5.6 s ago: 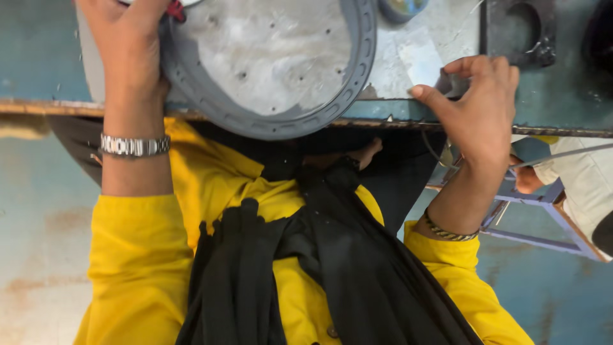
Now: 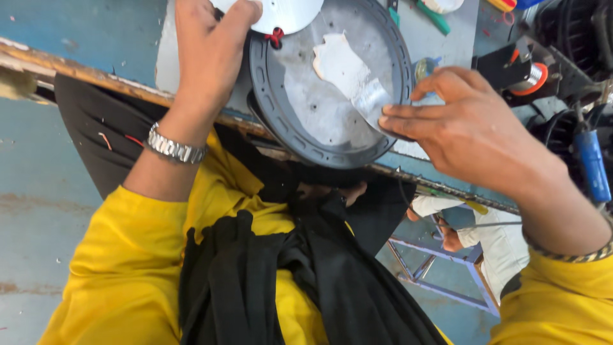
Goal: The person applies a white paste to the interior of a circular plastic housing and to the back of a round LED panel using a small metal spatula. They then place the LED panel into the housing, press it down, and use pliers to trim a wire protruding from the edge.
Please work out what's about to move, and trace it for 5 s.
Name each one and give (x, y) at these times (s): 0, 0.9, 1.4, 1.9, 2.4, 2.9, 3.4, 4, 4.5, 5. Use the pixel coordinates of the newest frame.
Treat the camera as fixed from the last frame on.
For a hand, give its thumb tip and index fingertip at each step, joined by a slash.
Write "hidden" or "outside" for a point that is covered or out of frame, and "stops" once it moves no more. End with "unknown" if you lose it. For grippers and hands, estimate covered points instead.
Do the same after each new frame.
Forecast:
small metal spatula: (383, 111) (455, 58) (417, 40) outside (337, 25) outside outside (357, 68) (403, 93) (463, 26)
round silver-backed LED panel: (273, 8) (271, 10) (270, 11) outside outside outside outside outside outside outside
left hand: outside/(245, 12) (287, 22)/(270, 18) outside/(239, 27) outside outside outside outside outside outside (298, 5)/(284, 17)
right hand: (416, 135)/(386, 121) (466, 53)/(467, 53) (422, 46)/(420, 36) outside (343, 38)/(329, 21) outside outside (393, 87)/(341, 56) (417, 93)/(391, 97) (463, 39)/(469, 21)

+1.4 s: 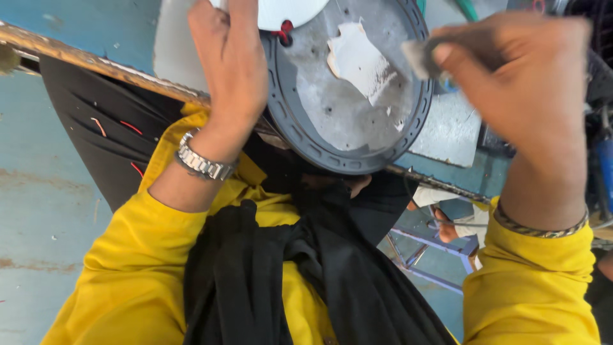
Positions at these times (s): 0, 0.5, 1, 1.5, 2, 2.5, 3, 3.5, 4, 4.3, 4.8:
small metal spatula: (445, 52) outside (360, 33) outside outside (377, 80) (424, 107) (499, 40) (491, 18) (423, 28) (419, 16)
round silver-backed LED panel: (283, 8) outside outside outside outside outside outside outside outside outside outside
left hand: outside/(247, 23) outside outside outside outside outside outside (314, 2)/(298, 14) (319, 9)/outside (302, 16)/outside outside
right hand: (451, 59)/(450, 47) outside (366, 49)/(350, 27) outside outside (415, 104)/(361, 68) (438, 108)/(411, 112) (498, 54)/(507, 35) (493, 40)/(504, 20) (441, 33)/(414, 34) (431, 20)/(404, 22)

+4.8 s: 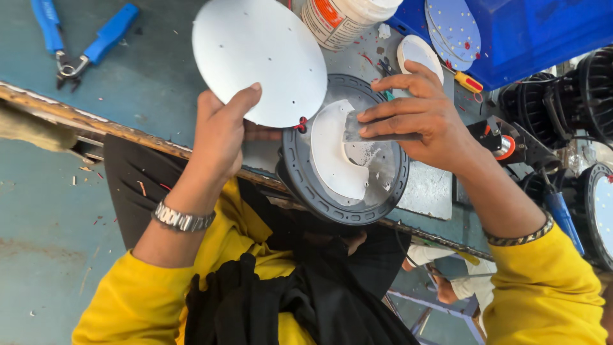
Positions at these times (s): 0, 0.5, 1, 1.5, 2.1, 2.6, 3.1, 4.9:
small metal spatula: (375, 128) (390, 145) (368, 113) (372, 102) (388, 119) (395, 142) (388, 167) (373, 173)
round silver-backed LED panel: (260, 60) (248, 70) (246, 60) (243, 57) (233, 60) (222, 62) (220, 73) hidden
left hand: (258, 84)/(272, 81) (252, 102)/(259, 84) (245, 87)/(253, 73) (244, 90)/(250, 79) (234, 95)/(239, 81) (226, 94)/(224, 85) (223, 97)/(219, 90) unknown
right hand: (385, 130)/(365, 133) (412, 150)/(380, 152) (385, 111)/(360, 119) (381, 110)/(360, 106) (388, 128)/(378, 118) (396, 146)/(382, 134) (381, 173)/(374, 154) (380, 182)/(366, 167)

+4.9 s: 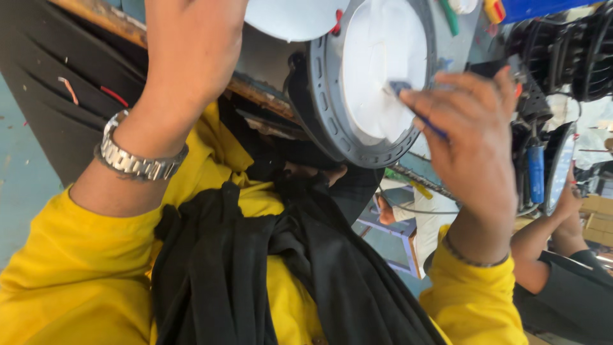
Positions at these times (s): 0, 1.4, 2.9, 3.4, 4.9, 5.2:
small metal spatula: (414, 108) (370, 49) (395, 104) (416, 133) (440, 81) (446, 112)
round silver-backed LED panel: hidden outside (315, 0) outside outside outside
right hand: (417, 120)/(409, 99) (368, 55)/(361, 27) (409, 109)/(391, 102) (434, 145)/(414, 137) (447, 106)/(434, 81) (463, 130)/(446, 119)

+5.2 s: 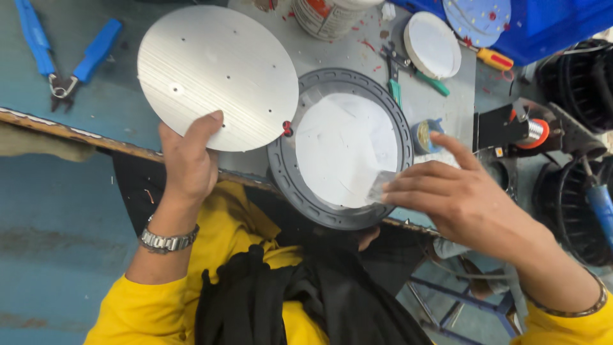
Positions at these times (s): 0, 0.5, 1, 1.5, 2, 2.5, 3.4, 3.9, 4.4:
small metal spatula: (389, 188) (348, 101) (388, 123) (397, 146) (380, 166) (364, 154) (374, 130) (373, 185) (350, 155)
round silver-backed LED panel: (218, 79) (217, 74) (216, 77) (209, 78) (207, 82) (204, 90) (211, 89) (202, 81) (194, 101)
left hand: (215, 116)/(212, 89) (214, 112)/(212, 84) (214, 116)/(208, 86) (206, 119)/(200, 87) (208, 120)/(200, 89) (206, 124)/(203, 102) (211, 117)/(212, 102) (204, 117)/(197, 96) (197, 128)/(193, 117)
right hand: (416, 201)/(385, 195) (373, 109)/(346, 112) (415, 136)/(387, 130) (417, 152)/(393, 146) (414, 188)/(376, 167) (385, 166)/(363, 149) (404, 142)/(377, 130) (386, 209)/(366, 181) (357, 167)/(347, 151)

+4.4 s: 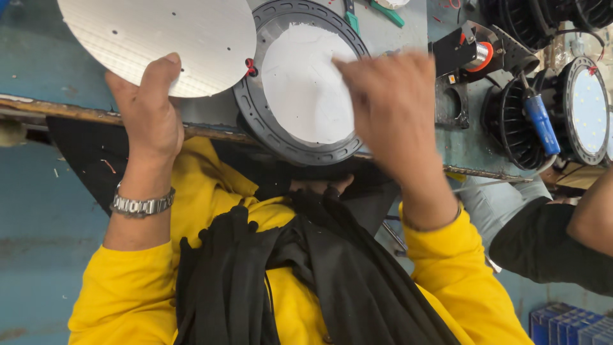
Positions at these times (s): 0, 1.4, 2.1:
small metal spatula: (339, 64) outside outside
round silver-backed LED panel: (161, 29) outside outside
left hand: (171, 61)/(164, 48) (179, 13)/outside (191, 34)/outside
right hand: (346, 76)/(336, 60) outside (253, 38)/outside

